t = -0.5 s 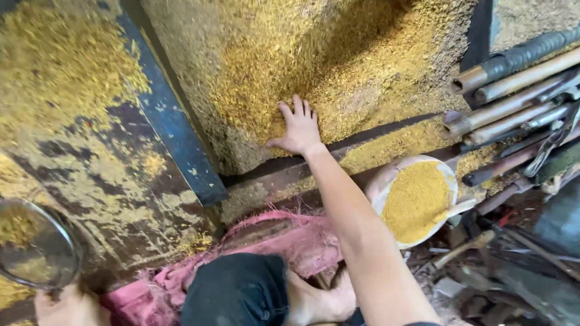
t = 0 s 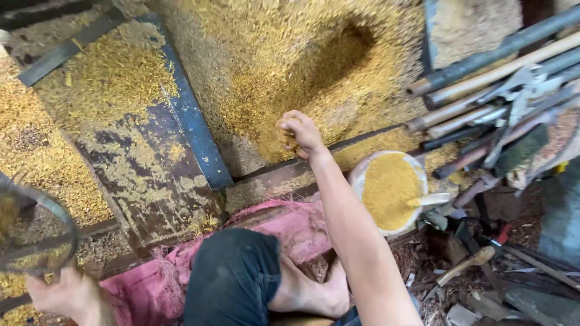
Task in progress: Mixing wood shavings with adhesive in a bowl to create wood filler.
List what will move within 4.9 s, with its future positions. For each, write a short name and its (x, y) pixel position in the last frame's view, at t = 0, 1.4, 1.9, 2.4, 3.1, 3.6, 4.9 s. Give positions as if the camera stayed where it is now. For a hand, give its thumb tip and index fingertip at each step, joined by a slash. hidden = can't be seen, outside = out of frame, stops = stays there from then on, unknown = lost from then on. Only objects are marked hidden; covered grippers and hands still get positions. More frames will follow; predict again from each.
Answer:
round metal mesh sieve: (31, 228) (409, 189) (405, 196) (401, 184) (400, 190) (400, 198) (403, 183)
handful of yellow wood shavings: (286, 138) (400, 193) (394, 199) (393, 189) (393, 187) (392, 204) (395, 190)
left hand: (76, 262)/(59, 260) (361, 205)/(366, 191) (357, 201)/(367, 185) (354, 202)/(366, 184) (352, 195)/(364, 177) (352, 204)/(368, 182) (357, 197)/(366, 183)
right hand: (282, 123)/(283, 120) (499, 271)/(478, 271) (403, 300)/(392, 298) (401, 299)/(389, 293) outside/(411, 313) outside outside/(397, 318)

